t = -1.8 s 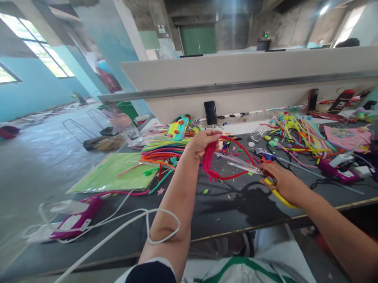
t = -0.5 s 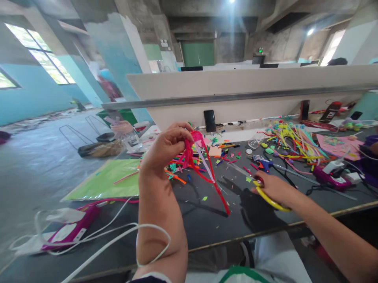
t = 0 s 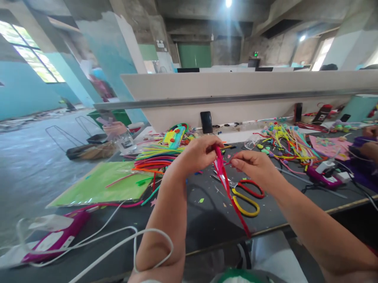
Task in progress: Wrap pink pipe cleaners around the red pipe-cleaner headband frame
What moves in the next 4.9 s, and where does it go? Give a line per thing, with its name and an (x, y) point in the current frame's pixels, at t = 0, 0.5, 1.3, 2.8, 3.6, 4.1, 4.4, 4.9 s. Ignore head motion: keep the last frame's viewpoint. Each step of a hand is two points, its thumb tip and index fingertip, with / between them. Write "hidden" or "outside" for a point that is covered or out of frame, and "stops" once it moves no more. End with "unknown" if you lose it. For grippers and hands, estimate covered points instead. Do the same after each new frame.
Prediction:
red pipe-cleaner frame with pink wrapping: (223, 173) (233, 176) (224, 181) (223, 172) (218, 171) (221, 170) (220, 150) (212, 145)
left hand: (213, 153)/(224, 149) (224, 157)/(240, 139) (230, 157)/(233, 155) (235, 156)/(243, 145) (231, 159)/(235, 150) (234, 158)/(238, 147) (228, 152)/(229, 154) (247, 144)/(243, 160)
right hand: (233, 161)/(232, 165) (231, 161)/(239, 168) (235, 152)/(241, 158) (239, 159)/(244, 165) (232, 159)/(234, 169) (237, 161)/(238, 169) (242, 148)/(237, 152) (243, 148)/(242, 153)

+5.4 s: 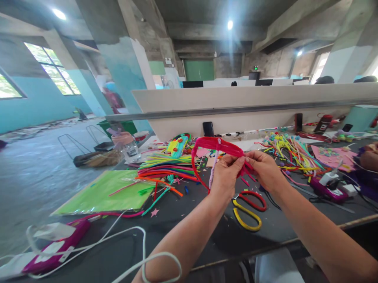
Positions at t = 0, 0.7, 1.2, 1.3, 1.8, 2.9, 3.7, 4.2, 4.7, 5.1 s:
red pipe-cleaner frame with pink wrapping: (214, 157) (214, 155) (213, 156) (212, 154) (219, 152) (216, 150) (203, 150) (203, 147) (196, 147) (198, 151)
scissors with red and yellow handles: (243, 206) (243, 206) (243, 206) (243, 206) (243, 206) (243, 206) (243, 206) (243, 203) (269, 197) (253, 198)
left hand: (247, 158)/(246, 157) (246, 156)/(242, 156) (245, 156)/(241, 158) (244, 155)/(240, 156) (248, 159)/(246, 158) (246, 159)/(242, 163) (235, 153)/(232, 154) (228, 147)/(224, 152) (219, 142)/(216, 145) (223, 145)/(221, 147)
right hand: (244, 159)/(246, 159) (243, 165)/(242, 159) (239, 167)/(239, 160) (239, 165)/(239, 162) (246, 165)/(246, 163) (244, 165)/(247, 165) (246, 188)/(244, 181) (248, 210)/(238, 188) (264, 202)/(256, 193) (247, 198)/(247, 183)

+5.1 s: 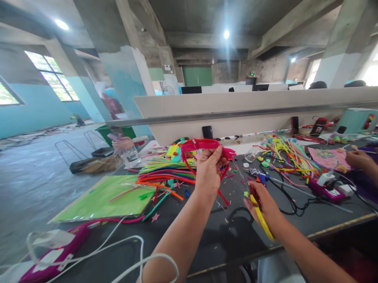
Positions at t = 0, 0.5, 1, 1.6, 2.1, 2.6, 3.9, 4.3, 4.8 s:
red pipe-cleaner frame with pink wrapping: (198, 154) (205, 156) (211, 157) (210, 156) (210, 156) (212, 156) (221, 184) (218, 193) (224, 197)
scissors with red and yellow handles: (253, 199) (249, 192) (250, 187) (248, 187) (247, 186) hidden (250, 210) stops
left hand: (222, 147)/(220, 150) (229, 151)/(226, 156) (234, 155)/(231, 159) (235, 154)/(231, 159) (235, 154)/(231, 158) (235, 154)/(232, 158) (199, 165)/(206, 173) (200, 178)/(202, 181) (201, 180)/(206, 184)
right hand: (247, 200)/(246, 185) (244, 189)/(243, 174) (248, 188)/(245, 172) (246, 188)/(242, 175) (245, 188)/(241, 176) unknown

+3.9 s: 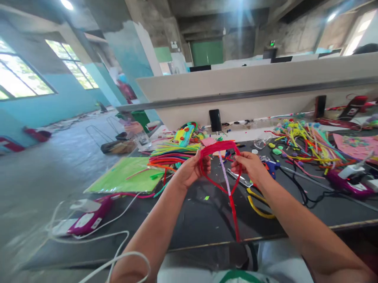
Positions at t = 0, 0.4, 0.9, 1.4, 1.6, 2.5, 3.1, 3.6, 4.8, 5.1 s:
red pipe-cleaner frame with pink wrapping: (224, 171) (222, 179) (228, 183) (229, 184) (228, 185) (227, 188) stops
single pink pipe cleaner: hidden hidden hidden hidden hidden hidden hidden hidden (186, 172) (176, 175)
left hand: (201, 151)/(209, 159) (204, 164)/(206, 167) (205, 165)/(210, 169) (214, 171)/(211, 174) (214, 171)/(212, 174) (211, 173)/(211, 175) (190, 167)/(192, 167) unknown
right hand: (235, 157)/(235, 159) (233, 162)/(232, 160) (236, 163)/(236, 164) (235, 163)/(236, 164) (234, 164)/(236, 165) (234, 169)/(234, 168) stops

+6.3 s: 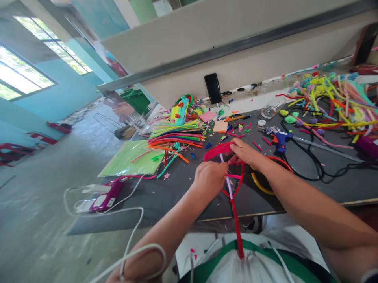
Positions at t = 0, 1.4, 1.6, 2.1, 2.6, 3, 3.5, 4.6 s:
red pipe-cleaner frame with pink wrapping: (227, 173) (224, 173) (224, 174) (223, 174) (223, 173) (222, 173) (220, 173) (223, 171)
single pink pipe cleaner: (227, 175) (223, 154) (231, 161) (220, 148) (224, 148) (219, 149) (221, 149) (220, 142)
left hand: (224, 171)/(224, 171) (219, 156)/(220, 157) (226, 162)/(225, 160) (222, 156)/(219, 159) (227, 157)/(227, 151) (227, 157)/(223, 158) (210, 147)/(212, 137) (213, 152)/(216, 142)
right hand: (229, 146)/(230, 148) (231, 151)/(232, 155) (230, 151)/(232, 154) (231, 153)/(233, 156) (227, 146)/(224, 146) (218, 151)/(215, 150) (222, 143)/(222, 144) (224, 139)/(221, 140)

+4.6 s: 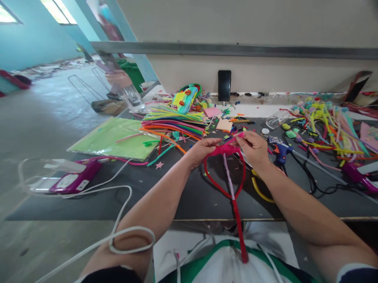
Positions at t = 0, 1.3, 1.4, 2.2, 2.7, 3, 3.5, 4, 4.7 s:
red pipe-cleaner frame with pink wrapping: (227, 171) (235, 165) (235, 165) (233, 166) (233, 166) (233, 166) (232, 166) (232, 166) (228, 160)
single pink pipe cleaner: (230, 141) (238, 137) (238, 135) (235, 137) (235, 138) (235, 135) (235, 136) (231, 142) (226, 142)
left hand: (219, 150)/(223, 140) (231, 136)/(235, 132) (235, 133)/(238, 130) (235, 128)/(236, 130) (233, 131)/(237, 128) (232, 130)/(236, 123) (233, 131)/(235, 129) (219, 127)/(218, 126) (204, 138)/(205, 136)
right hand: (238, 138)/(234, 139) (240, 133)/(238, 139) (240, 133)/(238, 139) (237, 131)/(234, 135) (235, 133)/(235, 134) (234, 133)/(237, 134) (235, 134)/(237, 132) (240, 130)/(244, 131) unknown

